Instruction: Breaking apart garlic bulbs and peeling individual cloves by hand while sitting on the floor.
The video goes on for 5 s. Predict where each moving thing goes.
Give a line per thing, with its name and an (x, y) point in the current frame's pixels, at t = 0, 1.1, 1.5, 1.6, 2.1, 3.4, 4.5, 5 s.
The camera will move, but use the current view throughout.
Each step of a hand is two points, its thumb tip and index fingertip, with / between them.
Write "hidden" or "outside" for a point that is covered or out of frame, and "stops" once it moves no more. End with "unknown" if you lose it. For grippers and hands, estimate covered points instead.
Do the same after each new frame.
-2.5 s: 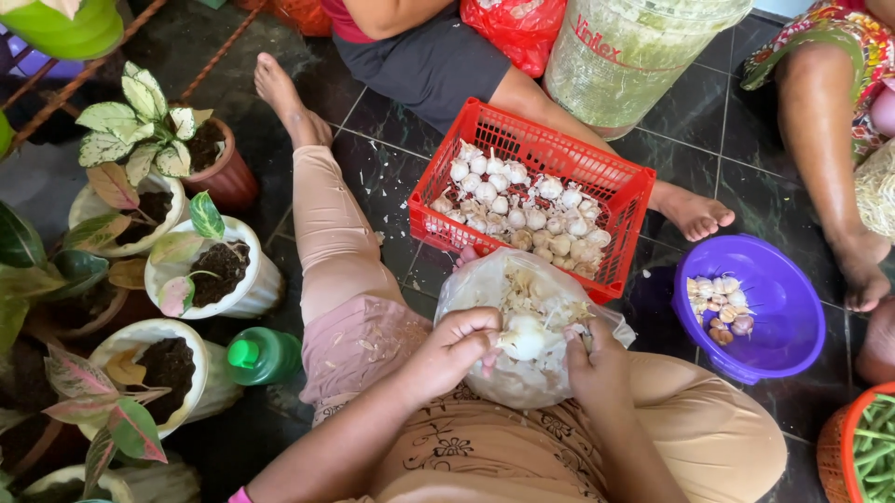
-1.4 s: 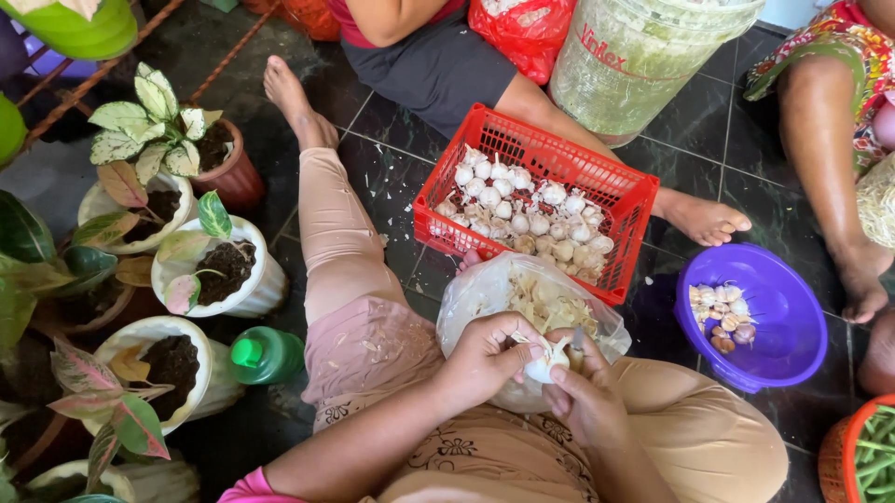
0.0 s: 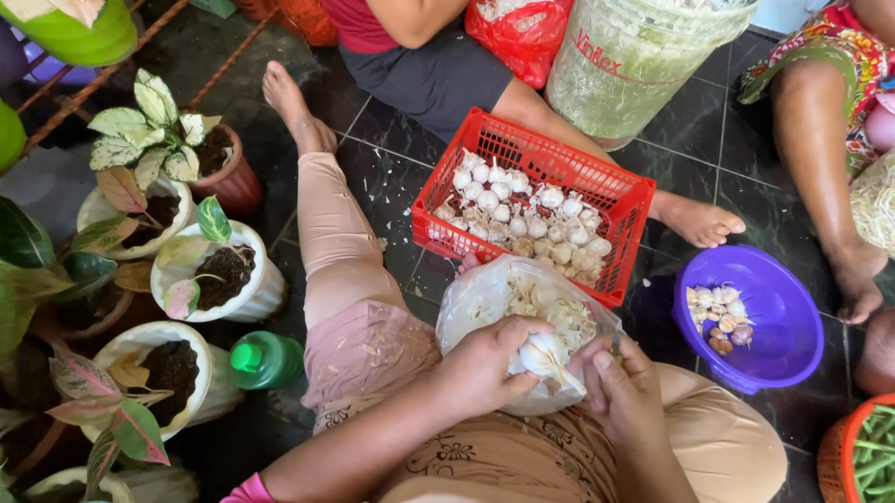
garlic bulb with thin stalk: (541, 355) (532, 357) (536, 356) (537, 358) (546, 359) (526, 339) (523, 352) (529, 358)
small wooden-handled knife: (613, 349) (558, 375) (570, 375) (577, 371) hidden (563, 363) hidden hidden
left hand: (528, 377)/(545, 330) (528, 339)/(536, 347) (527, 329)/(539, 332) (526, 328)/(539, 329) (531, 336)/(548, 344) (514, 343)/(531, 321) (522, 361)/(523, 332) (517, 368)/(534, 340)
right hand: (596, 365)/(584, 354) (544, 385)/(540, 388) (537, 383)/(553, 380) (530, 384)/(556, 356) (547, 370)/(551, 351) (565, 367)/(555, 318) (551, 374)/(540, 346) (555, 383)/(541, 337)

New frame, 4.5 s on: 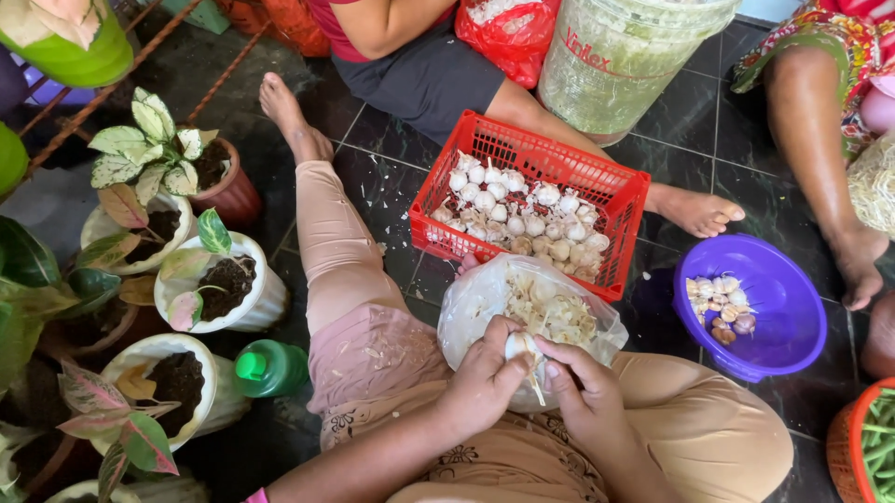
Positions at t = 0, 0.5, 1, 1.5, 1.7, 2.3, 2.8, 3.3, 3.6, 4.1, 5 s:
garlic bulb with thin stalk: (522, 349) (528, 355) (526, 354) (538, 357) (531, 349) (526, 346) (525, 339) (527, 341) (526, 343) (529, 355) (529, 356)
small wooden-handled knife: hidden hidden hidden (575, 382) (572, 380) (564, 376) (556, 380) (565, 383) (563, 376) (561, 365) (560, 348)
left hand: (521, 359)/(521, 329) (516, 366)/(532, 337) (513, 367)/(532, 338) (523, 378)/(545, 339) (532, 373)/(546, 331) (521, 361)/(522, 335) (519, 361)/(525, 320) (523, 362)/(530, 318) (517, 373)/(533, 326) (521, 379)/(535, 337) (529, 381)/(533, 338)
right hand: (551, 371)/(539, 343) (554, 379)/(540, 334) (565, 372)/(552, 328) (573, 365)/(562, 321) (564, 371)/(549, 327) (566, 362)/(549, 325) (555, 371)/(546, 325) (564, 366)/(552, 323) (551, 373)/(544, 326) (567, 348)/(551, 325) (563, 351)/(545, 331)

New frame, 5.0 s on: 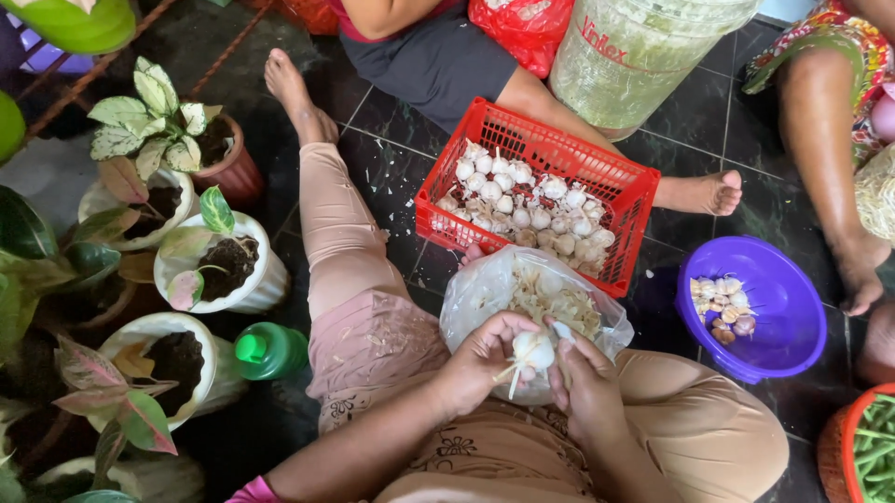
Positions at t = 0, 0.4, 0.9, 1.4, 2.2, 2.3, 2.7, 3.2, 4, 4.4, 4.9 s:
garlic bulb with thin stalk: (533, 349) (532, 339) (531, 339) (534, 343) (529, 343) (534, 345) (528, 340) (533, 341) (535, 337) (538, 329) (533, 335)
small wooden-handled knife: (564, 342) (563, 355) (563, 374) hidden hidden hidden hidden (563, 371) (564, 356) (568, 360) (567, 363)
left hand: (533, 374)/(539, 332) (525, 364)/(528, 322) (531, 362)/(528, 321) (535, 367)/(530, 324) (530, 365)/(527, 329) (535, 368)/(532, 326) (514, 363)/(526, 324) (536, 363)/(528, 322) (534, 361)/(537, 317) (531, 350)/(535, 312) (535, 361)/(538, 315)
right hand: (567, 345)/(549, 324) (552, 368)/(543, 319) (559, 365)/(547, 319) (564, 346)/(551, 317) (558, 351)/(544, 322) (566, 343)/(550, 316) (553, 365)/(543, 321) (564, 357)/(552, 313) (564, 347)/(549, 318) (575, 348)/(561, 306) (566, 356)/(555, 313)

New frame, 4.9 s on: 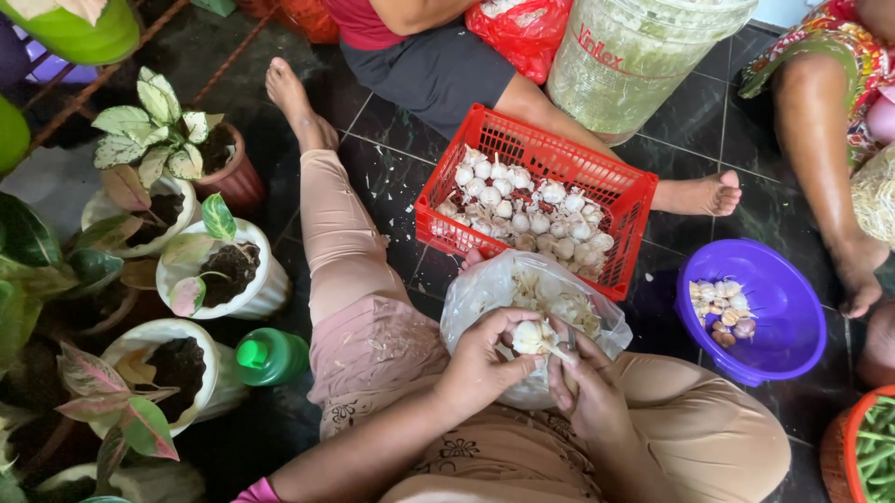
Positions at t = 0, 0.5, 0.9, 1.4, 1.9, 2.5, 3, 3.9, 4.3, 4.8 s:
garlic bulb with thin stalk: (533, 338) (535, 347) (528, 357) (540, 344) (519, 339) (522, 339) (520, 341) (520, 353) stops
small wooden-handled knife: (568, 366) (565, 367) (563, 354) (584, 351) (556, 380) (555, 384) hidden hidden hidden hidden
left hand: (535, 364)/(537, 318) (528, 371)/(543, 327) (535, 371)/(529, 344) (537, 362)/(541, 321) (504, 332)/(528, 318) (519, 353)/(526, 320) (506, 359)/(531, 325) (509, 350)/(534, 338) (510, 346)/(519, 339) (507, 335)/(520, 334)
right hand: (566, 359)/(555, 317) (557, 362)/(548, 374) (552, 369)/(547, 362) (569, 359)/(564, 355) (555, 370)/(539, 327) (555, 367)/(543, 319) (550, 377)/(536, 324) (542, 384)/(526, 336) (534, 388)/(522, 339) (540, 371)/(523, 333)

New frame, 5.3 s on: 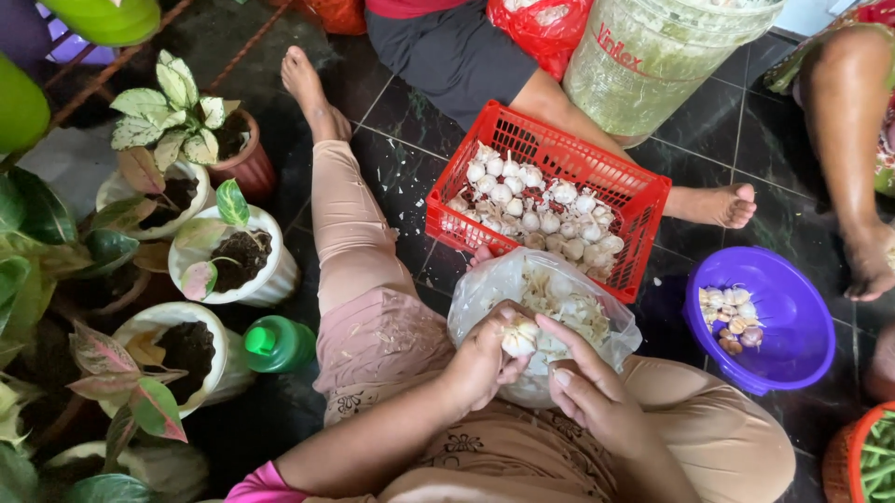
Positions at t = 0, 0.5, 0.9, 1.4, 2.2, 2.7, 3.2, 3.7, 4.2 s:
garlic bulb with thin stalk: (519, 338) (526, 333) (535, 329) (571, 316) (587, 343) (595, 327) (593, 326) (591, 321) (591, 337)
small wooden-handled knife: hidden hidden hidden hidden (624, 341) (638, 335) (649, 339) (633, 359) hidden
left hand: (507, 315)/(527, 314) (513, 318)/(529, 309) (523, 322)/(536, 312) (585, 321)/(589, 313) (611, 341)/(604, 332) (600, 309)/(602, 316) (597, 294)/(606, 303) (589, 281)/(597, 285) (602, 307)/(605, 316)
right hand: (557, 377)/(539, 320) (551, 361)/(539, 310) (557, 366)/(549, 312) (618, 344)/(606, 364) (606, 351)/(597, 356) (608, 342)/(618, 354) (611, 341)/(623, 364) (601, 357)/(598, 365) (620, 323)/(593, 321)

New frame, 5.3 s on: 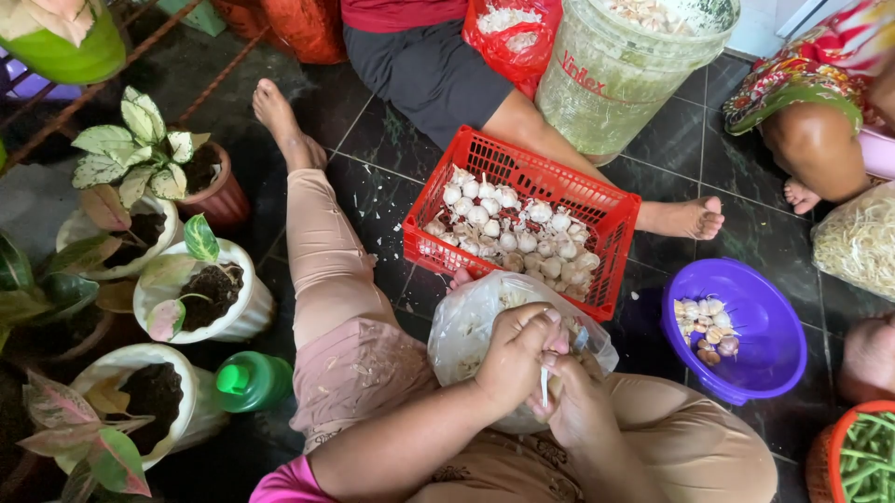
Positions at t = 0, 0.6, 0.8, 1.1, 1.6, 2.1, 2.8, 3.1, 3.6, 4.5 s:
garlic bulb with thin stalk: (548, 361) (540, 347) (545, 348) (634, 342) (760, 334) (723, 301) stops
small wooden-handled knife: (576, 344) (566, 345) (572, 347) (641, 350) (735, 354) (749, 369) (740, 352) (726, 338) (722, 328) (796, 364)
whole white garlic bulb: (538, 211) (538, 211) (538, 211) (538, 211) (538, 211) (538, 211) (538, 211) (545, 208) (555, 225) (594, 293)
left hand: (547, 319)/(559, 347) (527, 291)/(533, 313) (528, 289)/(545, 308) (645, 370)/(641, 344) (563, 345)/(583, 346) (406, 257)/(420, 257) (492, 229)/(506, 226) (525, 223)/(541, 219) (529, 222)/(538, 217) (567, 310)/(587, 271)
right hand: (550, 361)/(543, 342) (538, 368)/(533, 334) (561, 345)/(542, 330) (634, 347)/(617, 332) (787, 323)/(761, 313) (779, 348)/(765, 342) (759, 333)/(745, 311) (752, 319)/(731, 299) (744, 311)/(719, 296) (815, 353)/(816, 318)

